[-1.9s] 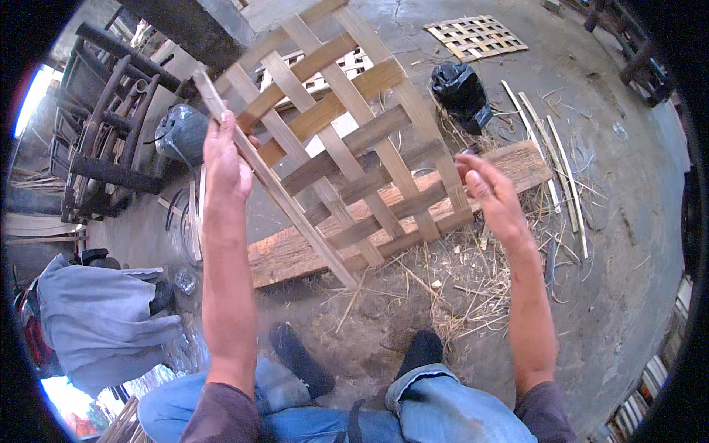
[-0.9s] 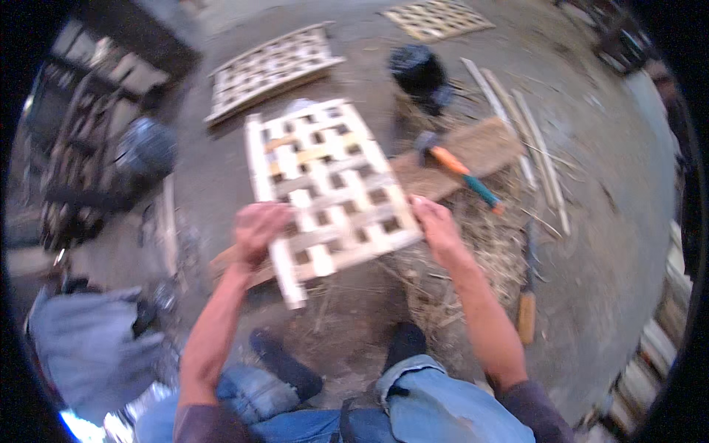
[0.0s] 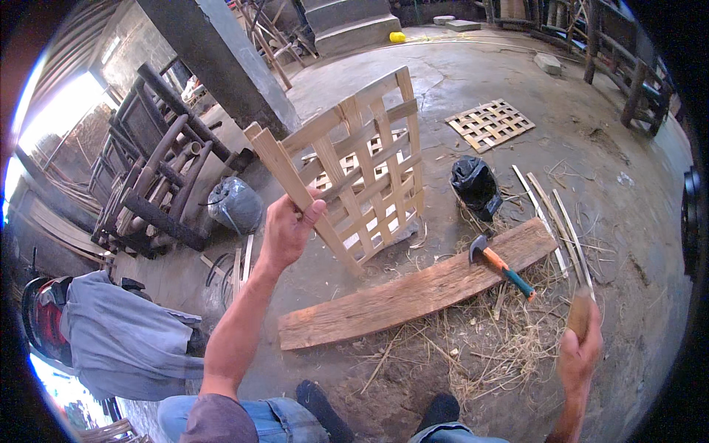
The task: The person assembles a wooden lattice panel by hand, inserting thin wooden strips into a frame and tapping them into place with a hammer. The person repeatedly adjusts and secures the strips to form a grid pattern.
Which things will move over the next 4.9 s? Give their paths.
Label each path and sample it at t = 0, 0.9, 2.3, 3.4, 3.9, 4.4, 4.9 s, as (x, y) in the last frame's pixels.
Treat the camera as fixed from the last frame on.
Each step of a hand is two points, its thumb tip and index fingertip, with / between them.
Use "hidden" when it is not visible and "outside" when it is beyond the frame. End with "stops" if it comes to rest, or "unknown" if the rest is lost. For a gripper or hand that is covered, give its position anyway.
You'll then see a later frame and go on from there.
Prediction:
woven bamboo lattice panel with one edge rail: (354, 177) (356, 179) (427, 293) (413, 271) (409, 260) (408, 293) (403, 279)
machete with wooden handle: (578, 290) (492, 196) (559, 374) stops
left hand: (321, 202)/(316, 197) (327, 233)/(321, 220) (372, 324)/(388, 326) (359, 252)/(358, 245) (348, 271)/(346, 263) (351, 288)/(351, 272) (357, 278)/(358, 258)
right hand: (570, 332)/(586, 297) (487, 328)/(502, 244) (528, 313)/(507, 313) (475, 293)/(470, 282) (463, 260)/(470, 235) (454, 295)/(461, 273) (445, 309)/(448, 292)

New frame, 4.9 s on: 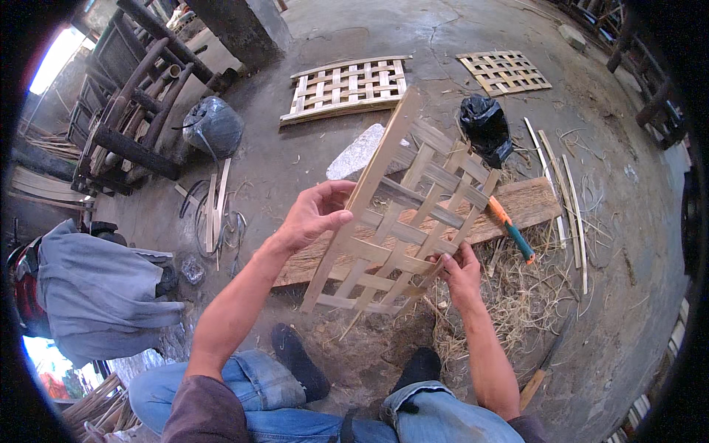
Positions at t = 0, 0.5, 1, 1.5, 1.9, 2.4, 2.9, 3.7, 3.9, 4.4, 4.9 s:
woven bamboo lattice panel with one edge rail: (401, 216) (414, 185) (409, 183) (393, 212) (411, 154) (376, 207) (376, 222) (389, 258) (386, 261) (391, 264) (394, 273)
claw hammer with orange and green handle: (504, 219) (504, 219) (504, 219) (504, 219) (504, 219) (504, 219) (504, 219) (504, 219) (497, 214) (509, 220) (493, 271)
left hand: (350, 210)/(352, 186) (333, 159)/(340, 147) (328, 181)/(333, 173) (336, 175)/(336, 159) (330, 129)/(331, 121) (340, 160)/(339, 154) (336, 162)/(340, 140) (356, 229)/(356, 219) (361, 224)/(359, 216) (370, 229)/(369, 220) (393, 212)/(393, 206)
right hand: (443, 256)/(447, 237) (468, 236)/(471, 224) (479, 218)/(472, 203) (471, 222)/(464, 210) (459, 224)/(446, 223) (438, 256)/(432, 264) (444, 254)/(444, 244) (427, 317)/(427, 310) (507, 246)/(515, 234) (510, 236)/(504, 237) (490, 289)/(479, 289)

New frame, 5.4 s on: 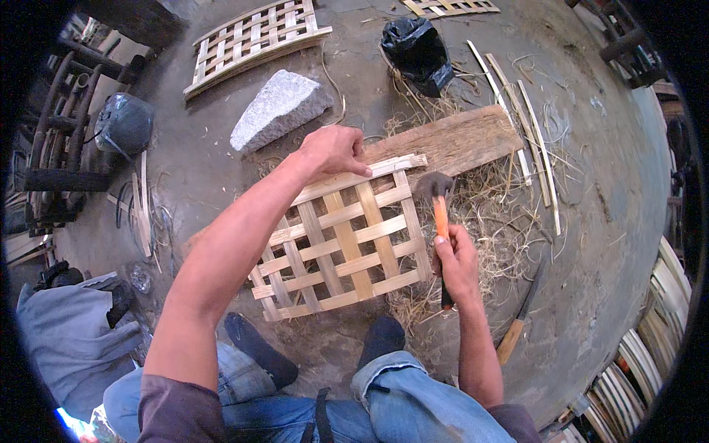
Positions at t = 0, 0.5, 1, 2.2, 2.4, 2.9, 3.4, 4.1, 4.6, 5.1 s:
claw hammer with orange and green handle: (441, 227) (436, 200) (426, 173) (431, 184) (455, 203) (432, 182) (399, 178) (345, 165) (324, 156) (341, 160)
left hand: (367, 176)/(350, 154) (367, 179)/(353, 150) (368, 179)/(357, 153) (370, 180)/(355, 155) (373, 178)/(360, 152) (292, 175)/(290, 160) (307, 193)/(300, 176) (315, 190)/(308, 177) stops
right hand: (437, 235)/(435, 231) (433, 200)/(432, 195) (425, 182)/(432, 173) (435, 184)/(443, 179) (433, 208)/(446, 208) (413, 194)/(428, 188) (401, 187)/(407, 179) (351, 176)/(366, 168) (336, 169)/(352, 159) (353, 172)/(367, 162)

